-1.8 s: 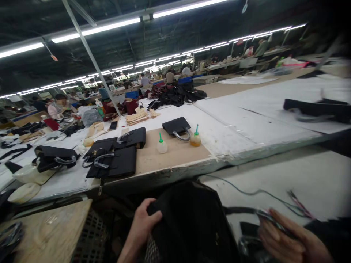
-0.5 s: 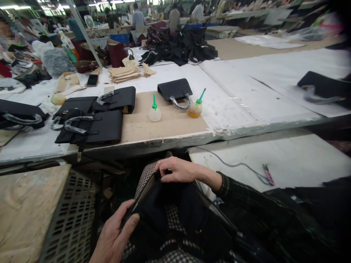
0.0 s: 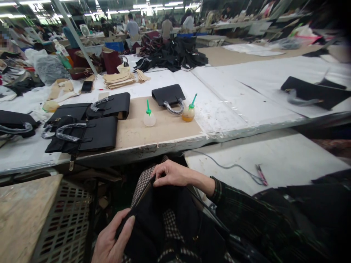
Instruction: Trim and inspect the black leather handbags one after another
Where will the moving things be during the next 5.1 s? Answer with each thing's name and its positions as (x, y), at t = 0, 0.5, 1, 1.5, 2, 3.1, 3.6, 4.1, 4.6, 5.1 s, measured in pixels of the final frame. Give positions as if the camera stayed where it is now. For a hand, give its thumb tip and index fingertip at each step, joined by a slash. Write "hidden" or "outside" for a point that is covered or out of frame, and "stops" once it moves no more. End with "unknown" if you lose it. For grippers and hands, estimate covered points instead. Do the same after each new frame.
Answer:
black leather handbag: (170, 221) (168, 224) (165, 222) (163, 221) (157, 214) (146, 200) (147, 205) (168, 219) (164, 220) (162, 219)
left hand: (132, 221)/(133, 212) (134, 220)/(135, 213) (132, 204)/(131, 208) (144, 198)/(139, 199) (146, 190)/(141, 198) (144, 194)/(141, 198) (141, 199)/(138, 197) (151, 192)/(151, 189) (151, 189)/(153, 183) (151, 187)/(151, 183)
right hand: (155, 187)/(158, 186) (155, 182)/(162, 185) (151, 183)/(144, 183) (151, 184)/(143, 184) (152, 185)/(146, 188) (154, 185)/(152, 183) (155, 184)/(157, 189) (160, 186)/(163, 185) (161, 181)/(162, 182) (160, 178)/(161, 182)

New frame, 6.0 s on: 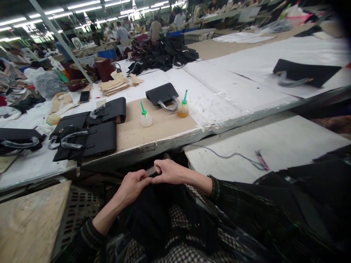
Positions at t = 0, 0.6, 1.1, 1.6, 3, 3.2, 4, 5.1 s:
black leather handbag: (170, 217) (174, 210) (172, 209) (176, 215) (152, 216) (153, 213) (161, 205) (166, 204)
left hand: (152, 178)/(146, 184) (139, 205)/(138, 215) (157, 181)/(157, 179) (153, 185)/(158, 182) (152, 193)/(157, 191) (152, 189)/(151, 189) (154, 177)/(148, 185) (153, 176)/(147, 184)
right hand: (153, 181)/(154, 173) (154, 182)/(151, 179) (169, 176)/(165, 166) (212, 215)/(202, 190) (162, 196)/(163, 192) (166, 191)/(166, 187) (171, 181)/(174, 185) (174, 181)/(171, 183)

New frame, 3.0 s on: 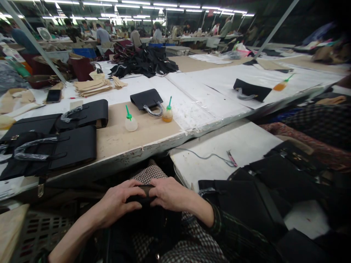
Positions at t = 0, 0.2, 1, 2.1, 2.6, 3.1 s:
black leather handbag: (143, 231) (143, 227) (152, 216) (157, 214) (146, 201) (136, 203)
left hand: (141, 204)/(146, 201) (141, 200)/(140, 199) (142, 186)/(136, 195) (141, 184)/(135, 195) (138, 189)/(136, 194) (138, 193)/(134, 194)
right hand: (152, 206)/(153, 200) (156, 200)/(156, 195) (161, 187)/(163, 191) (164, 188)/(161, 190) (152, 191)/(164, 190) (136, 193)/(144, 199)

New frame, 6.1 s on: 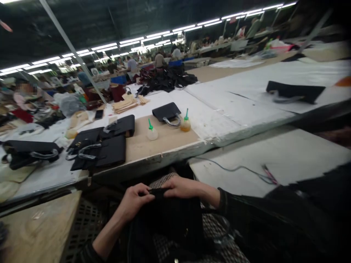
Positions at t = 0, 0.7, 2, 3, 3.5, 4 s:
black leather handbag: (167, 225) (167, 223) (172, 227) (171, 225) (164, 211) (164, 205)
left hand: (154, 198)/(151, 203) (152, 193)/(147, 199) (157, 202)/(158, 201) (156, 195)/(156, 191) (154, 192)/(157, 193) (154, 193)/(155, 194)
right hand: (168, 199)/(163, 203) (165, 198)/(158, 199) (169, 192)/(159, 192) (160, 194)/(160, 196) (160, 192)/(160, 196) (158, 192)/(162, 197)

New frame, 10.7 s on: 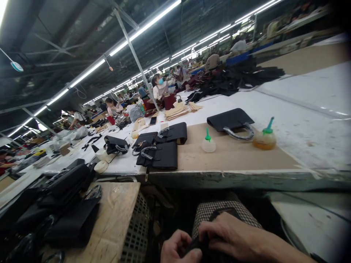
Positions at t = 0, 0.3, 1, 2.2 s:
black leather handbag: (207, 248) (205, 244) (204, 245) outside
right hand: (216, 246)/(205, 243) (216, 248)/(223, 254) (215, 235)/(218, 235) (216, 224)/(217, 224)

